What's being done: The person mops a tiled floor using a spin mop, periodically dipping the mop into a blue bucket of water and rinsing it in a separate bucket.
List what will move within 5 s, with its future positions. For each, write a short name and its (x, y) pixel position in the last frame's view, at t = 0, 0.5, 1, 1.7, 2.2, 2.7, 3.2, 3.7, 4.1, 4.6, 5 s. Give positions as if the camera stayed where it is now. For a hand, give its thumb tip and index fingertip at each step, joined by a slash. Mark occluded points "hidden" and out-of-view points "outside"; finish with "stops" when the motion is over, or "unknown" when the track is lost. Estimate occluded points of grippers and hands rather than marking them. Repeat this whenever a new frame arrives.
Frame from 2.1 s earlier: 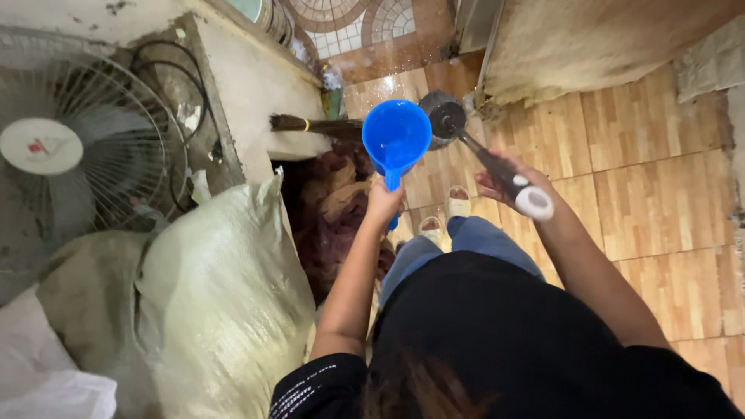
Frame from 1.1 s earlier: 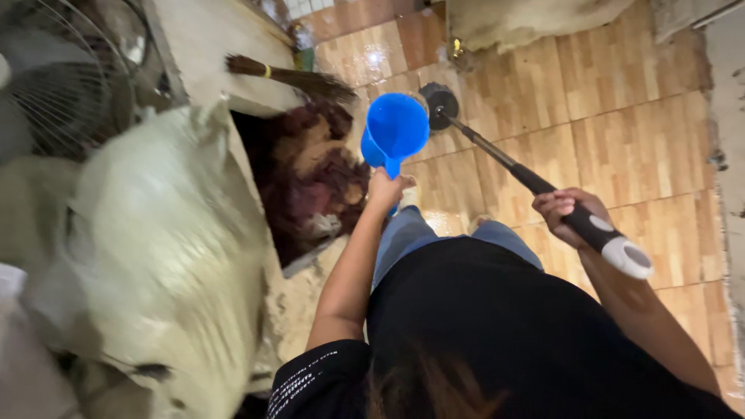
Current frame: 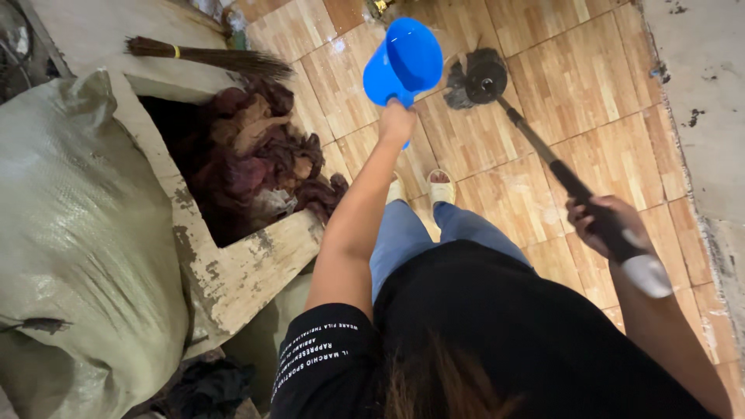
blue plastic water dipper: (404, 66) (392, 63) (344, 89) (285, 112) (280, 106) (332, 107) (414, 100) (477, 85) (468, 84) (410, 104) (361, 127)
spin mop with gray head: (552, 161) (523, 182) (469, 181) (396, 171) (391, 165) (451, 174) (551, 198) (604, 212) (591, 224) (548, 236) (488, 246)
left hand: (410, 105)/(398, 105) (403, 102)/(389, 100) (358, 124)/(349, 124) (308, 143)/(297, 146) (301, 141)/(294, 142) (348, 142)/(338, 141) (424, 139)/(414, 137) (476, 134)/(469, 125) (470, 131)/(463, 119) (417, 134)/(414, 131) (368, 153)/(369, 152)
right hand: (592, 202)/(566, 195) (536, 233)/(533, 207) (489, 226)/(484, 199) (410, 199)/(403, 186) (407, 189)/(400, 174) (476, 199)/(475, 197) (578, 230)/(579, 231) (623, 246)/(620, 250) (606, 270)/(600, 234) (572, 282)/(563, 245) (517, 288)/(507, 250)

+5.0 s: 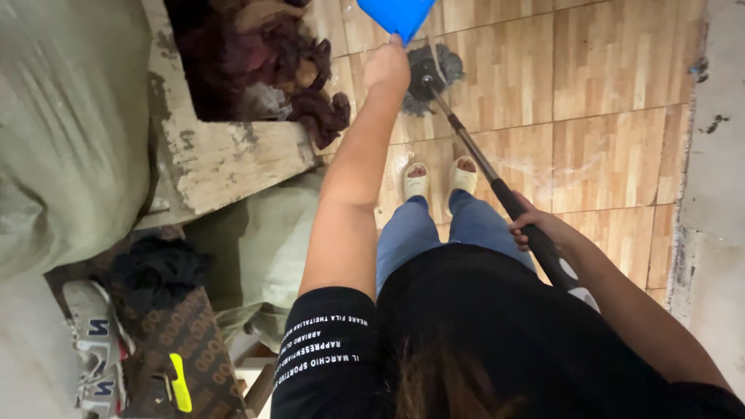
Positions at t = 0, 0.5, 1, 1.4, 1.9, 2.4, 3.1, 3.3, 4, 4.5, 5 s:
blue plastic water dipper: (396, 10) (332, 47) (353, 134) (393, 139) (464, 146) (460, 166) (277, 278) (235, 318) (155, 348) stops
spin mop with gray head: (495, 180) (445, 174) (477, 169) (553, 182) (645, 198) (688, 178) (562, 186) (518, 191) (420, 197) (374, 185) (377, 182)
left hand: (395, 45)/(395, 46) (351, 100)/(337, 90) (365, 174)/(357, 177) (401, 176)/(396, 180) (463, 181)/(455, 186) (470, 197)/(461, 196) (317, 270)/(327, 261) (277, 301)/(286, 289) (190, 336)/(199, 322) (188, 337)/(192, 318) (282, 283)/(283, 271)
right hand: (514, 226)/(511, 191) (462, 209)/(460, 187) (499, 190)/(486, 190) (577, 203)/(558, 202) (669, 224)/(645, 218) (720, 196)/(686, 191) (558, 199)/(562, 198) (513, 200)/(519, 201) (426, 204)/(435, 208) (364, 187)/(368, 191) (370, 178)/(375, 182)

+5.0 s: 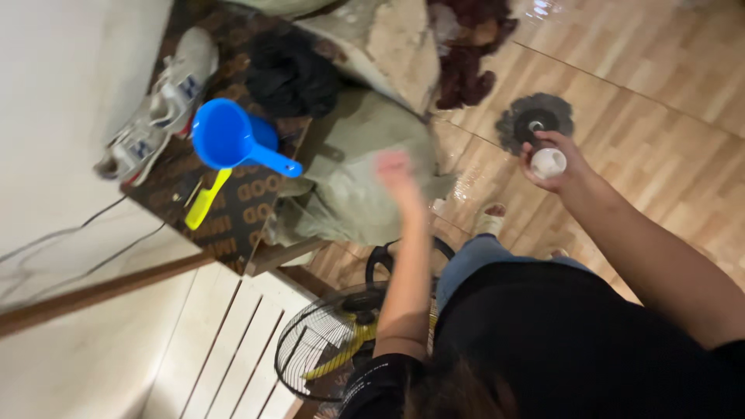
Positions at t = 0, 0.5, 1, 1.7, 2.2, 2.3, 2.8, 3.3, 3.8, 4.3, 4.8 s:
spin mop with gray head: (540, 141) (592, 173) (686, 231) outside outside outside outside (652, 298) (571, 268) (561, 264) (631, 307)
left hand: (390, 165)/(397, 155) (637, 263)/(643, 243) outside outside outside outside outside (659, 408)/(663, 401) (602, 380)/(602, 375) (617, 393)/(620, 385) outside
right hand: (537, 133)/(539, 139) (581, 179)/(577, 190) (658, 228)/(651, 231) outside outside outside (693, 320)/(693, 325) (594, 288)/(597, 295) (533, 268)/(539, 262) (527, 261)/(531, 266) (588, 294)/(587, 299)

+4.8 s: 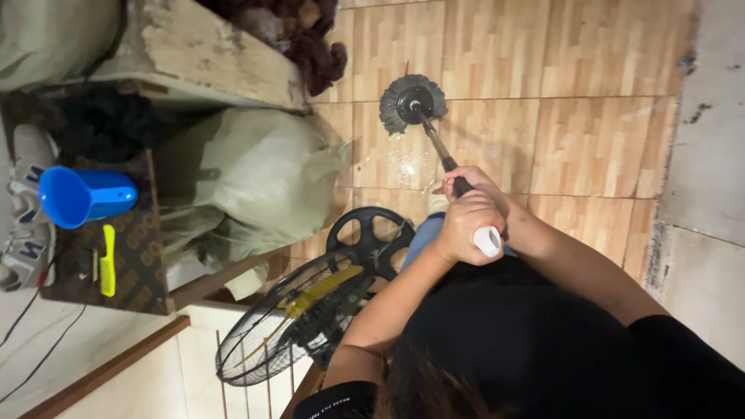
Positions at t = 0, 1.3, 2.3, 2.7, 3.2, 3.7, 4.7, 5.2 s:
spin mop with gray head: (447, 161) (733, 225) (593, 249) (542, 274) (494, 296) (507, 292) (656, 321) (706, 377)
left hand: (501, 241)/(498, 231) outside (644, 353)/(643, 348) (593, 377)/(587, 375) (554, 391)/(544, 392) (579, 388)/(569, 386) outside outside
right hand: (447, 175)/(448, 179) (687, 232)/(685, 238) (560, 254)/(562, 256) (519, 277)/(515, 272) (480, 296)/(478, 280) (490, 285)/(498, 290) (616, 313)/(612, 307) (674, 391)/(662, 374)

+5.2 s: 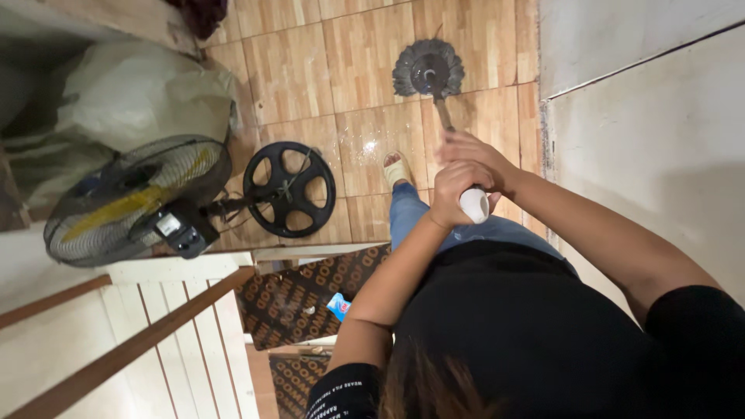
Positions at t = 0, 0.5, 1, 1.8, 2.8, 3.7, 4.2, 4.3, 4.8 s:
spin mop with gray head: (448, 128) (430, 147) (408, 185) (378, 280) (372, 241) (328, 77) (311, 24) (310, 24) (325, 69)
left hand: (499, 192)/(485, 186) (467, 211)/(459, 210) (440, 252)/(431, 254) (411, 352)/(403, 356) (405, 304)/(398, 307) (372, 123)/(363, 121) (362, 64)/(352, 57) (359, 65)/(349, 58) (373, 114)/(361, 107)
right hand: (454, 171)/(442, 158) (436, 186)/(436, 186) (415, 224)/(417, 225) (391, 311)/(393, 309) (396, 277)/(388, 268) (363, 121)/(355, 116) (360, 80)/(347, 50) (362, 80)/(349, 51) (368, 103)/(353, 97)

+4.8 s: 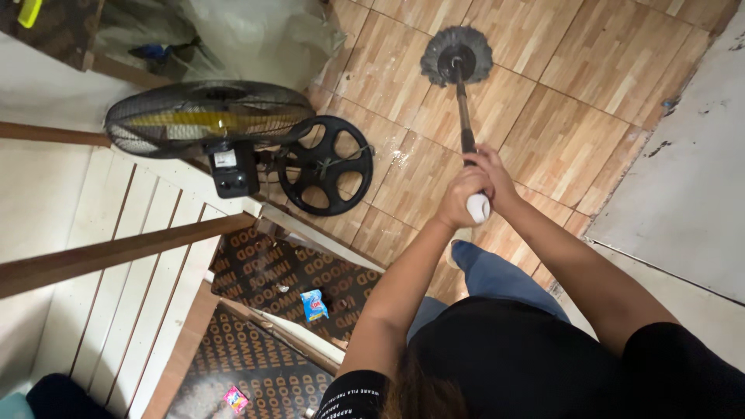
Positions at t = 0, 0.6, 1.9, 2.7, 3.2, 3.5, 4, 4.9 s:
spin mop with gray head: (467, 128) (429, 242) (369, 384) (374, 344) (387, 291) (399, 237) (423, 156) outside
left hand: (490, 203)/(486, 193) (444, 331)/(442, 326) outside outside (391, 368)/(385, 368) (399, 308)/(394, 303) (428, 221)/(425, 219) (415, 65)/(409, 48)
right hand: (474, 171)/(465, 159) (435, 282)/(427, 266) (370, 405)/(364, 397) (375, 373)/(370, 366) (385, 324)/(379, 312) (391, 270)/(388, 263) (419, 202)/(411, 186) (408, 58)/(406, 46)

